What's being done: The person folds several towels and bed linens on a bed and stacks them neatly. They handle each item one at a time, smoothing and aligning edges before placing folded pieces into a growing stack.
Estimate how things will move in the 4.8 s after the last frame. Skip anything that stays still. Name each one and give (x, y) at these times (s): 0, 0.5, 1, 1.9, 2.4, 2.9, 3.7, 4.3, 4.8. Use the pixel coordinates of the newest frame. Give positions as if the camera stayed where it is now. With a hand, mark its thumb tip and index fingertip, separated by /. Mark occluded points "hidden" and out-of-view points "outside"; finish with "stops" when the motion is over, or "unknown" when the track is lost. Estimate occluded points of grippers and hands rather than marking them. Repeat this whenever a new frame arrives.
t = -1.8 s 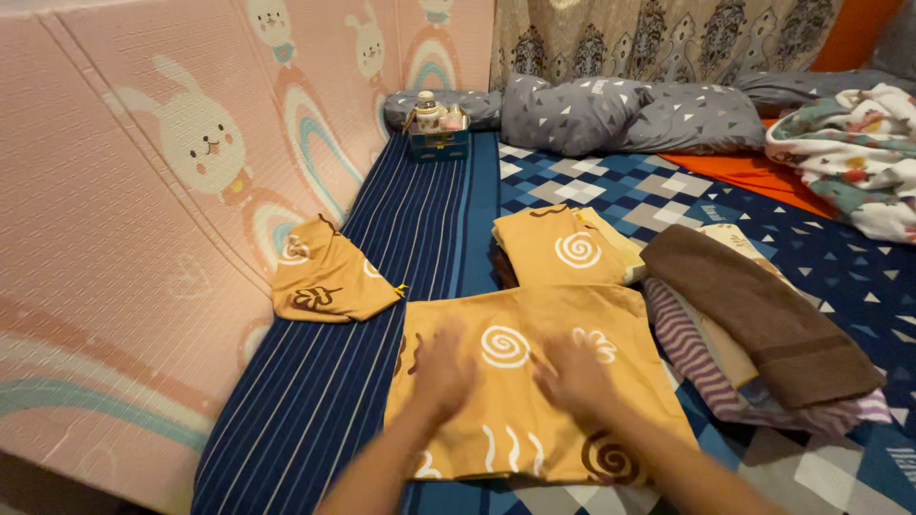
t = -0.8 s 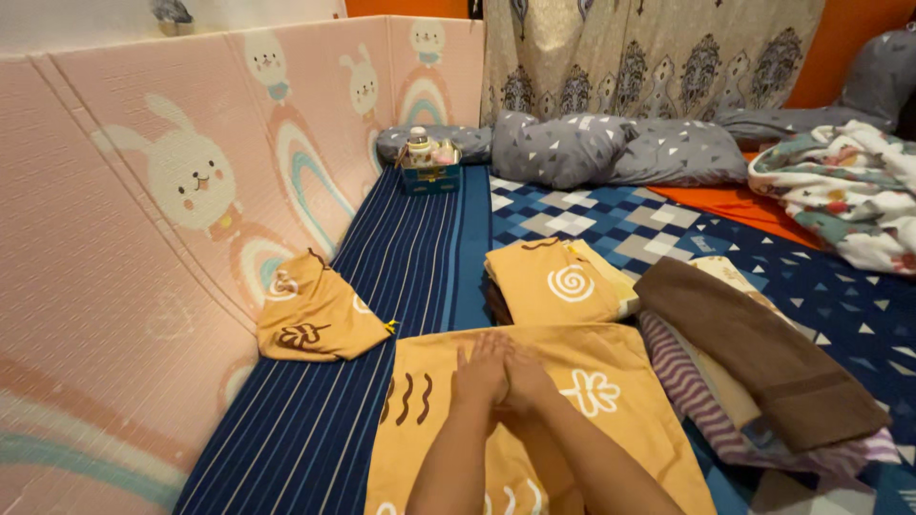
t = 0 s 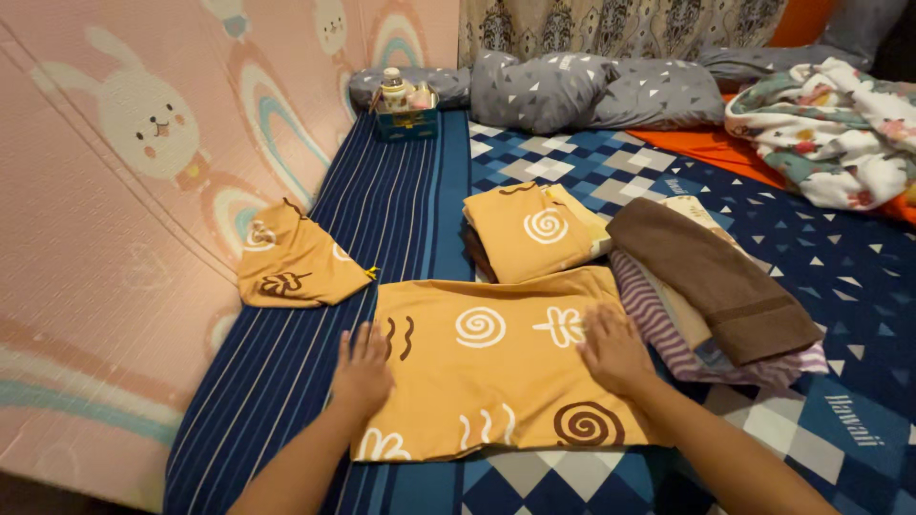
yellow patterned pillowcase: (498, 366) (496, 364) (520, 369) (486, 379) (484, 378) (486, 379) (483, 372) (488, 371) (469, 293)
left hand: (395, 369)/(387, 336) (420, 394)/(396, 357) (385, 403)/(374, 408) (429, 379)/(431, 395) (435, 400)/(430, 405) (473, 372)/(477, 360) (444, 322)/(412, 317) (444, 293)/(449, 296) (456, 211)/(464, 208)
right hand: (577, 348)/(583, 316) (586, 358)/(612, 328) (636, 339)/(628, 332) (506, 347)/(521, 314) (524, 398)/(529, 365) (535, 356)/(543, 347) (497, 310)/(502, 292) (488, 290)/(495, 284) (498, 265)/(482, 209)

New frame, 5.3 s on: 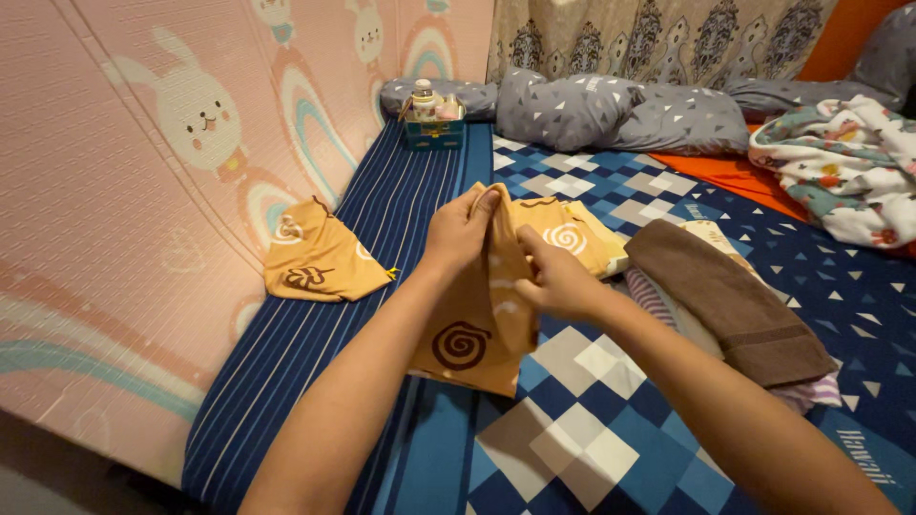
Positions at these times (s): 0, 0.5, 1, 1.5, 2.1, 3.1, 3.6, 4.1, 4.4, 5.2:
yellow patterned pillowcase: (479, 298) (478, 262) (463, 297) (481, 288) (485, 367) (471, 343) (480, 339) (562, 293) (563, 137) (538, 227)
left hand: (492, 194)/(493, 202) (485, 171)/(494, 166) (432, 214)/(444, 215) (417, 191)/(420, 177) (432, 436)/(441, 432) (422, 359)/(424, 354) (421, 351)/(421, 364) (417, 365)/(418, 378) (418, 365)/(417, 381) (411, 363)/(386, 316)
right hand: (521, 284)/(513, 245) (549, 261)/(546, 210) (563, 318)/(579, 307) (566, 204)/(580, 191) (572, 443)/(562, 436) (530, 349)/(530, 354) (523, 345)/(538, 346) (574, 221)/(568, 230) (577, 141)/(572, 145) (501, 368)/(505, 361)

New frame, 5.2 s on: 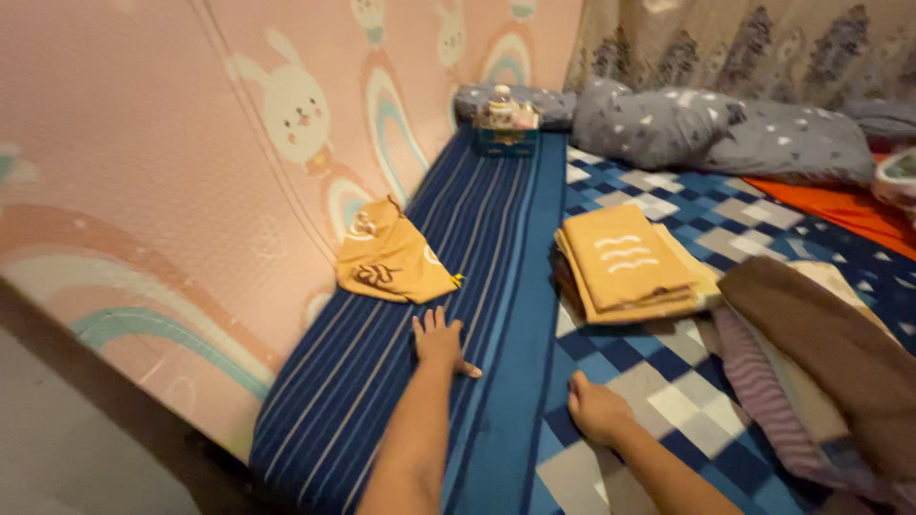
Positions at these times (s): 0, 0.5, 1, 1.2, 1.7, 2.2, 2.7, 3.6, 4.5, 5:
yellow patterned drawstring bolster cover: (389, 257) (389, 257) (397, 251) (418, 257) (539, 337) (534, 321) (568, 279) (620, 303) (602, 307) (582, 424)
left hand: (476, 376)/(454, 324) (460, 339)/(435, 296) (474, 327)/(428, 289) (512, 336)/(466, 295) (596, 424)/(597, 408) (547, 350)/(548, 326) (500, 211)/(517, 205) (483, 203)/(505, 200) (449, 340)/(463, 335) (462, 439)/(465, 440)
right hand: (571, 396)/(576, 389) (571, 390)/(577, 386) (570, 386)/(577, 384) (569, 387)/(573, 382) (570, 416)/(557, 387) (580, 351)/(566, 334) (652, 277)/(647, 270) (786, 239)/(756, 242) (747, 377)/(722, 367) (695, 469)/(695, 472)

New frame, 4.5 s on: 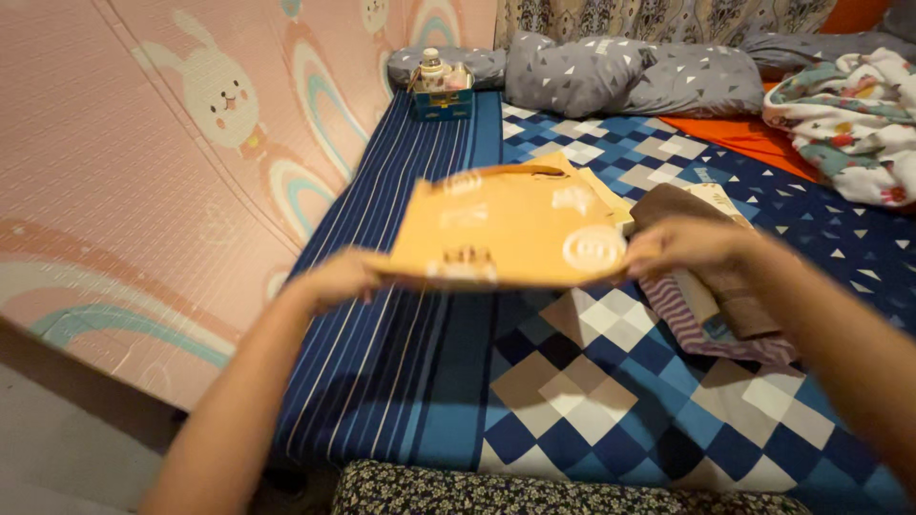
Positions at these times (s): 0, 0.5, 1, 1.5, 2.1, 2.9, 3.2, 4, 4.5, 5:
yellow patterned drawstring bolster cover: (504, 229) (507, 334) (503, 307) (517, 333) (521, 368) (521, 365) (514, 353) stops
left hand: (388, 284)/(402, 278) (415, 370)/(419, 371) (480, 365)/(474, 324) (450, 382)/(461, 383) (456, 345)/(461, 307) (458, 347)/(449, 313) (440, 301)/(435, 294) (471, 340)/(453, 308) (509, 379)/(506, 343) (482, 353)/(449, 322)
right hand: (637, 275)/(621, 272) (613, 361)/(614, 365) (558, 358)/(556, 327) (589, 385)/(577, 382) (526, 340)/(522, 316) (565, 335)/(571, 331) (591, 305)/(591, 304) (557, 332)/(567, 305) (542, 366)/(539, 332) (597, 352)/(619, 334)

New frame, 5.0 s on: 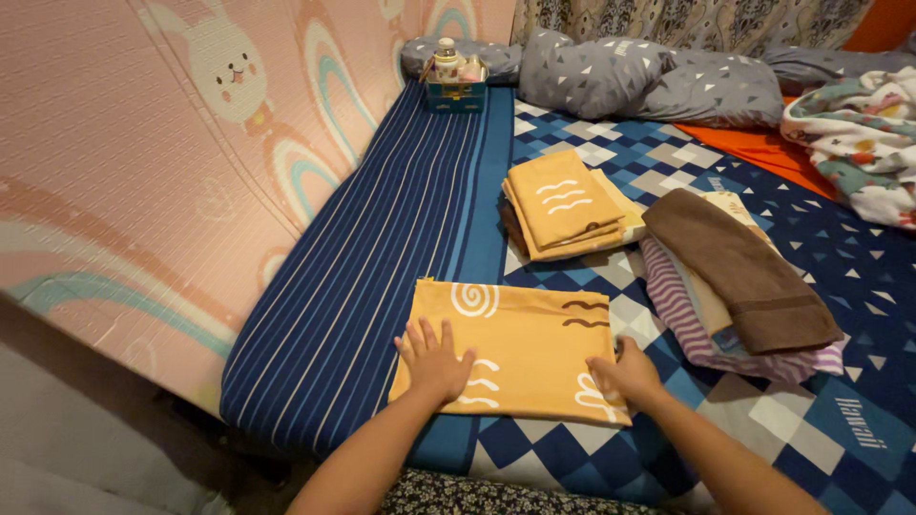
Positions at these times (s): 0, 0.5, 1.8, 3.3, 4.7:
yellow patterned drawstring bolster cover: (512, 351) (534, 337) (499, 342) (514, 337) (480, 310)
left hand: (474, 349)/(443, 316) (588, 310)/(558, 293) (471, 315)/(480, 329) (485, 316)/(492, 327) (458, 306)/(462, 315)
right hand: (591, 356)/(614, 339) (617, 307)/(613, 311) (540, 389)/(521, 346) (533, 324)/(539, 292) (512, 307)/(517, 307)

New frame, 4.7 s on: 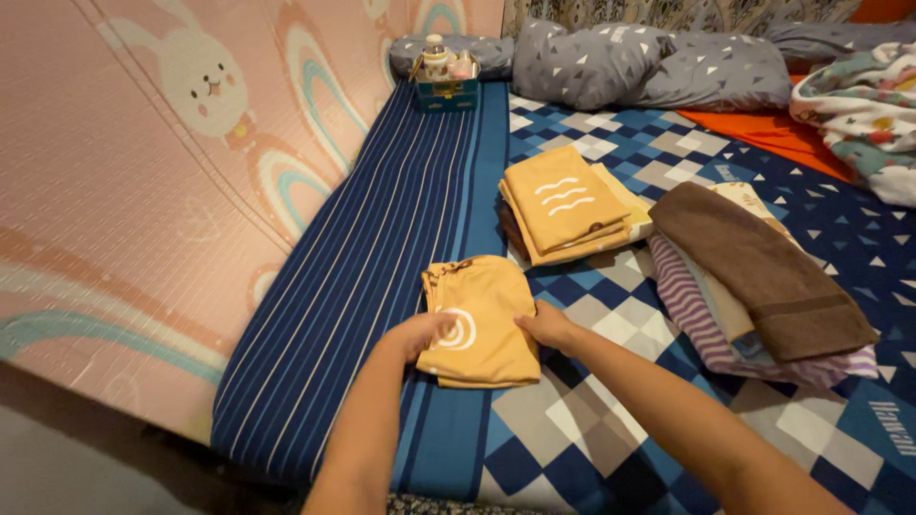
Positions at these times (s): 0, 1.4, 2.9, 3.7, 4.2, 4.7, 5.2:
yellow patterned drawstring bolster cover: (481, 322) (500, 347) (510, 343) (506, 343) (510, 353) (507, 343) (507, 343)
folded yellow linen with white spiral: (561, 253) (561, 253) (561, 253) (561, 253) (561, 253) (561, 253) (545, 229)
left hand: (457, 319)/(462, 328) (466, 308)/(482, 322) (470, 324)/(460, 328) (467, 331)/(460, 329) (458, 351)/(437, 397) (446, 347)/(428, 379) (447, 344)/(427, 374)
right hand: (514, 318)/(520, 317) (535, 306)/(526, 313) (575, 384)/(553, 375) (519, 359)/(510, 335) (542, 316)/(533, 295) (573, 279)/(557, 229) (561, 236)/(554, 218)

